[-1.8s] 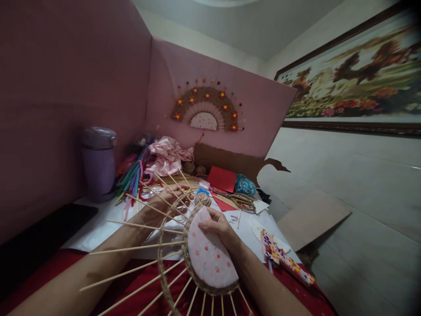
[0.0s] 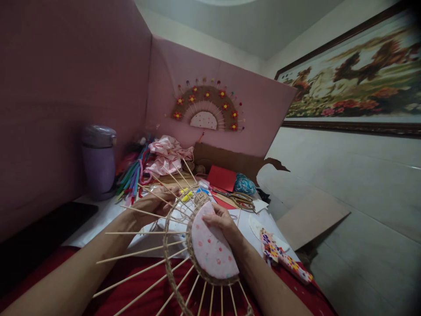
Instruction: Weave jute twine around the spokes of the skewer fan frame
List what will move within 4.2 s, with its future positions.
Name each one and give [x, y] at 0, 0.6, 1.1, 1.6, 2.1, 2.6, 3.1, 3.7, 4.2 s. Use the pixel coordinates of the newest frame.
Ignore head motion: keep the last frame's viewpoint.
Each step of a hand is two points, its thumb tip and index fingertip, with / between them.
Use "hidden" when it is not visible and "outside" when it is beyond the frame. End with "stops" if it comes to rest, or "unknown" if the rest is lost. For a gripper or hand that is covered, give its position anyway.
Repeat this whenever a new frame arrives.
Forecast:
skewer fan frame with polka-dot center: [193, 247] [192, 247] [198, 256] [200, 257] [201, 260] [201, 259] [202, 260] [202, 262] [203, 263]
jute twine strand: [180, 190] [177, 197] [186, 205] [188, 205] [189, 204] [188, 205] [188, 206] stops
left hand: [181, 191]/[175, 196] [182, 196]/[177, 200] [189, 206]/[190, 205] [191, 206]/[190, 205] [193, 205]/[189, 207] [191, 207]/[189, 207] [192, 206]/[190, 206] [191, 208]/[196, 202] [195, 207]/[197, 204]
right hand: [205, 217]/[207, 217] [204, 219]/[208, 219] [201, 210]/[202, 192] [204, 209]/[204, 192] [206, 209]/[208, 194] [208, 208]/[208, 193] [209, 209]/[209, 193] [207, 209]/[203, 206] [203, 218]/[201, 210]

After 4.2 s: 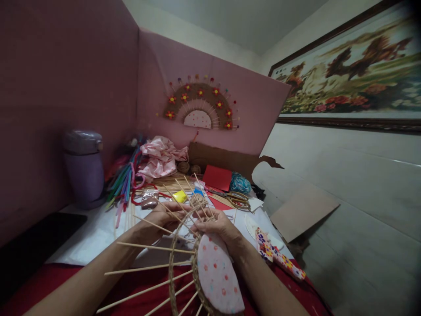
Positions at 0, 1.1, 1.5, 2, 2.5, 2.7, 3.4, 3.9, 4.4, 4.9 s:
skewer fan frame with polka-dot center: [199, 273] [208, 253] [208, 267] [207, 269] [203, 273] [204, 271] [206, 264] [204, 262] stops
jute twine strand: [185, 215] [191, 215] [190, 215] [168, 205] [160, 201] [161, 202] [182, 226] [186, 223] [184, 214] [185, 214]
left hand: [190, 214]/[192, 210] [194, 217]/[196, 215] [196, 219]/[197, 218] [175, 197]/[173, 204] [162, 183]/[156, 192] [162, 185]/[155, 192] [185, 235]/[176, 236] [191, 230]/[188, 235] [186, 214]/[191, 210] [187, 220]/[188, 214]
right hand: [198, 226]/[196, 216] [206, 222]/[199, 211] [208, 226]/[198, 213] [208, 223]/[200, 210] [204, 228]/[197, 215] [206, 225]/[200, 213] [211, 219]/[206, 204] stops

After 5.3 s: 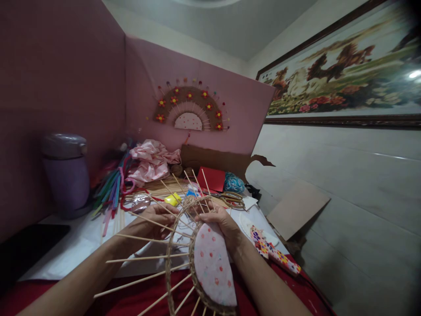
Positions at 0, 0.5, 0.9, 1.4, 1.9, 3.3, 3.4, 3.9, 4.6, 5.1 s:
skewer fan frame with polka-dot center: [195, 264] [195, 262] [196, 263] [195, 263] [194, 262] [196, 261] [197, 261] [195, 260] [195, 257] [197, 255]
jute twine strand: [176, 215] [177, 214] [178, 215] [178, 214] [177, 214] [176, 216] [175, 216] [176, 212] [174, 213] [166, 215]
left hand: [177, 219]/[179, 215] [178, 218]/[179, 212] [177, 219]/[179, 214] [176, 219]/[178, 213] [177, 219]/[179, 213] [179, 215]/[178, 212] [179, 215]/[179, 212] [176, 213]/[180, 208] [176, 215]/[179, 212] [170, 213]/[174, 215]
right hand: [201, 219]/[197, 204] [202, 217]/[201, 194] [203, 218]/[202, 192] [202, 218]/[203, 193] [202, 217]/[208, 195] [201, 206]/[200, 211] [201, 205]/[199, 211] [203, 204]/[203, 210] [205, 202]/[205, 206] [208, 200]/[208, 204]

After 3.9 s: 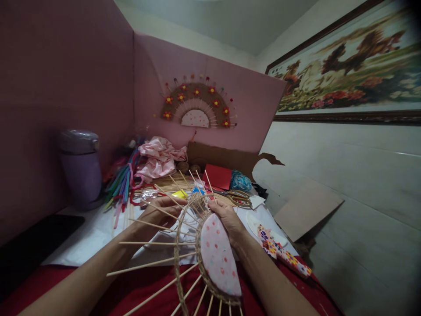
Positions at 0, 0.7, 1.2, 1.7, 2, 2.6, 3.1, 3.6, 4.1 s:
skewer fan frame with polka-dot center: [202, 255] [202, 252] [204, 250] [208, 248] [207, 248] [207, 248] [206, 245] [207, 242] [207, 241]
jute twine strand: [183, 207] [182, 209] [174, 210] [165, 210] [162, 203] [160, 195] [176, 209] [180, 220] [177, 211]
left hand: [184, 208]/[187, 204] [183, 210]/[186, 207] [177, 208]/[181, 210] [168, 195]/[170, 198] [163, 187]/[162, 198] [157, 179]/[150, 191] [179, 208]/[172, 214] [183, 217]/[176, 222] [179, 208]/[177, 214]
right hand: [210, 200]/[210, 207] [212, 198]/[211, 202] [215, 197]/[215, 201] [217, 195]/[219, 200] [216, 196]/[219, 200] [216, 196]/[219, 202] [220, 195]/[224, 201] [222, 194]/[226, 199] [223, 194]/[227, 200]

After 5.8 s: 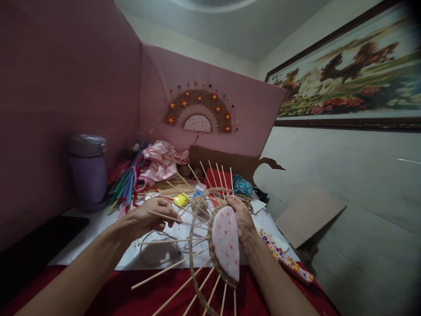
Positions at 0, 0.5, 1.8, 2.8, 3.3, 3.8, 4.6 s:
skewer fan frame with polka-dot center: [213, 246] [212, 246] [206, 248] [203, 255] [204, 259] stops
jute twine strand: [174, 224] [185, 221] [187, 213] stops
left hand: [180, 217]/[174, 219] [186, 227]/[189, 222] [193, 213]/[191, 216] [194, 216]/[194, 215] [197, 217]/[198, 215] [196, 218]/[197, 216] [193, 216]/[195, 215]
right hand: [227, 196]/[229, 199] [226, 196]/[228, 199] [223, 199]/[223, 201] [212, 206]/[209, 201] [208, 210]/[200, 202] [210, 211]/[202, 203] [217, 206]/[211, 201]

